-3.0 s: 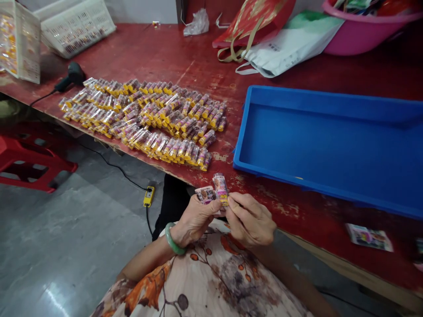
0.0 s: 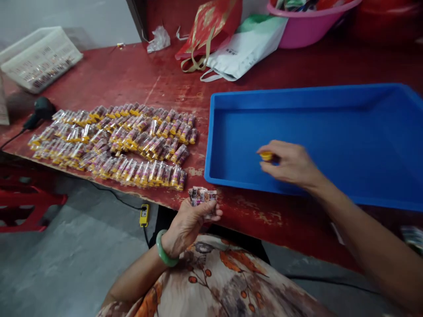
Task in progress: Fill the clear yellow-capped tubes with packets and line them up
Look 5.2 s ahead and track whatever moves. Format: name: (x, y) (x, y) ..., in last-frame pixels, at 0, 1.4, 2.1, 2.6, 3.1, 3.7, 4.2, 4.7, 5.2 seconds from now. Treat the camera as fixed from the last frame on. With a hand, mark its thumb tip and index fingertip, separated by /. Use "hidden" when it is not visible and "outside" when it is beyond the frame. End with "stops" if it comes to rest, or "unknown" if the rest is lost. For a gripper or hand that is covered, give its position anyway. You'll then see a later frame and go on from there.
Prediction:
clear yellow-capped tube: (268, 157) (226, 225) (222, 222) (216, 222) (214, 222) (212, 222) (208, 219) (207, 220) (210, 227)
stack of printed packets: (203, 198) (188, 201) (186, 203) (185, 206) (189, 209) (194, 214) (192, 215) (191, 215) (195, 221)
left hand: (217, 201)/(215, 199) (202, 196)/(200, 198) (198, 200)/(197, 198) (200, 208)/(199, 204) (207, 216)/(204, 208) (212, 228)/(209, 216) (209, 226)/(208, 216) (207, 224)/(208, 215) (211, 230)/(215, 225)
right hand: (263, 162)/(259, 157) (230, 228)/(231, 224) (222, 227)/(226, 220) (224, 232)/(221, 221) (219, 232)/(219, 223) (212, 233)/(220, 225) (213, 233)/(218, 226) (219, 234)/(211, 224) (224, 214)/(214, 201)

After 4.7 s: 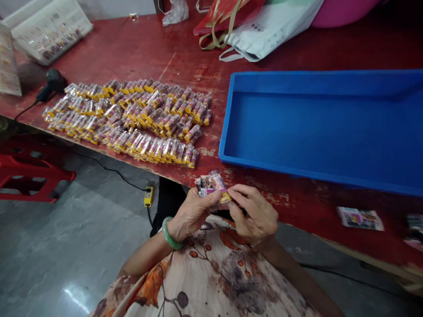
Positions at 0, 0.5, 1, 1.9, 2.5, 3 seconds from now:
clear yellow-capped tube: (221, 189) (224, 196) (226, 196) (159, 155) (135, 140) hidden
stack of printed packets: (206, 185) (209, 189) (211, 191) (148, 154) (124, 139) (199, 173)
left hand: (222, 192)/(221, 186) (226, 197)/(228, 195) (227, 198)/(233, 196) unknown
right hand: (231, 203)/(226, 192) (239, 184)/(230, 172) (230, 182)/(223, 181) (236, 200)/(235, 197) (246, 196)/(247, 192) (237, 196)/(236, 187)

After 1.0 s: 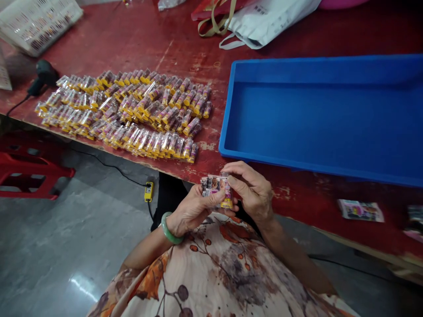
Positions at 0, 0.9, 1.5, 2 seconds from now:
clear yellow-capped tube: (226, 191) (157, 150) (132, 135) hidden
stack of printed packets: (211, 186) (146, 149) (120, 134) (199, 167)
right hand: (230, 176)/(223, 175) (237, 195)/(236, 191) (246, 190)/(247, 186) (238, 191)/(237, 181)

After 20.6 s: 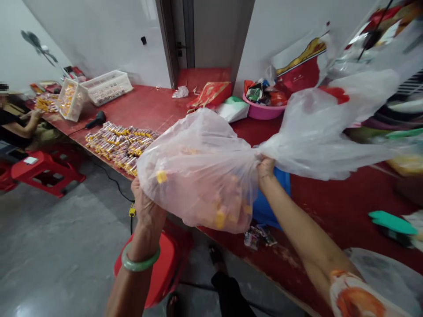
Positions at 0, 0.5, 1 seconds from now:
translucent plastic bag of tubes: (205, 176) (232, 170) (228, 176)
left hand: (162, 168)/(156, 168) (204, 114)/(206, 130) (250, 181)/(230, 161)

